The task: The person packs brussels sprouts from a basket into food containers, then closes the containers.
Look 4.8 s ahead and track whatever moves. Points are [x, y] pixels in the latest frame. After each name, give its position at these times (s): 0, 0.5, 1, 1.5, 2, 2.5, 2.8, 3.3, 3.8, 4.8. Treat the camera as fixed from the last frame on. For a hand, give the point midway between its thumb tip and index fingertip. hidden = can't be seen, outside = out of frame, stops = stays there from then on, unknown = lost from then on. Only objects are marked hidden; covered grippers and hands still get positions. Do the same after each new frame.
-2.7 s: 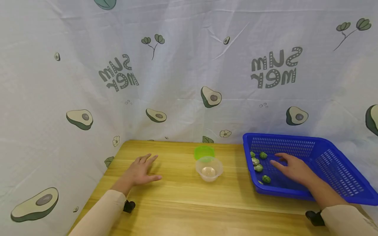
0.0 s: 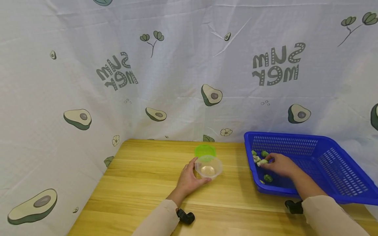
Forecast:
pale green brussels sprout: [263, 162] [265, 157] [258, 153] [249, 152] [229, 158] [215, 165] [214, 167] [205, 166] stops
right hand: [272, 164] [274, 158] [266, 154] [256, 154] [235, 160] [221, 167] [220, 168] [222, 170] [224, 165] [273, 160]

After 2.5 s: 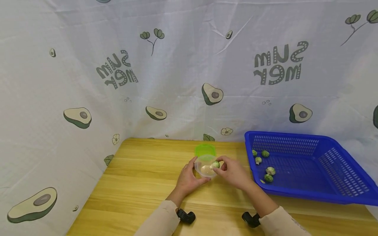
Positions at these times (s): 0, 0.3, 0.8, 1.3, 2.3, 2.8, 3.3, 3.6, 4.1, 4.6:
pale green brussels sprout: [216, 165] [214, 167] [205, 165] stops
whitish green brussels sprout: [270, 171] [270, 171] [270, 171] [270, 171] [270, 171] [270, 171] [271, 171] [270, 169] [270, 161] [268, 155]
right hand: [222, 167] [220, 168] [222, 170] [224, 164] [273, 160] [281, 171] [278, 173] [278, 171] [276, 164] [274, 159]

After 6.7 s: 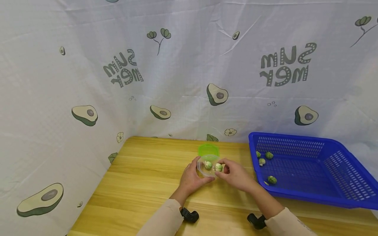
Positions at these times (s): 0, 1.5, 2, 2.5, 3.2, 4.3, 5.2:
whitish green brussels sprout: [219, 167] [206, 170] stops
dark green brussels sprout: [272, 180] [272, 180] [272, 180] [272, 180] [271, 179] [266, 163] [236, 161]
right hand: [223, 170] [227, 160] [246, 153] [269, 156] [279, 179] [273, 165] [241, 164]

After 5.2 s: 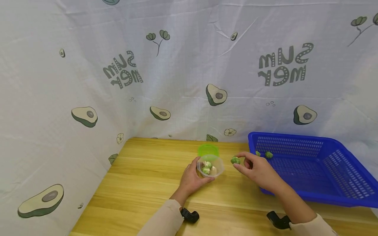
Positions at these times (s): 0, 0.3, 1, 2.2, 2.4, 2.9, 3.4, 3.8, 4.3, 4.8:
dark green brussels sprout: [236, 161] [219, 169] [214, 171] stops
small sprout leaf scrap: [266, 182] [266, 182] [266, 182] [266, 182] hidden hidden hidden [264, 174] [261, 160] [242, 161]
right hand: [241, 163] [225, 171] [221, 171] [270, 164] [270, 170] [276, 185] unknown

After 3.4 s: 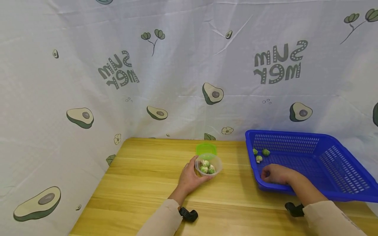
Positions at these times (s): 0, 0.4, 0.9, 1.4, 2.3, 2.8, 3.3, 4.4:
small sprout leaf scrap: hidden [261, 172] [258, 158] [239, 159] [215, 166] stops

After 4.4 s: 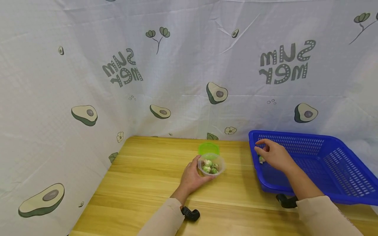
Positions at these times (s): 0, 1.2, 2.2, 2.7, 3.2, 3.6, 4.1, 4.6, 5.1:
small light green brussels sprout: [262, 159] [263, 160] [261, 150] [259, 146] [244, 152] [226, 162] [216, 167] [213, 169] [212, 170]
right hand: [263, 148] [272, 161] [269, 151] [266, 146] [251, 152] [233, 163] [223, 168] [219, 170] [219, 171]

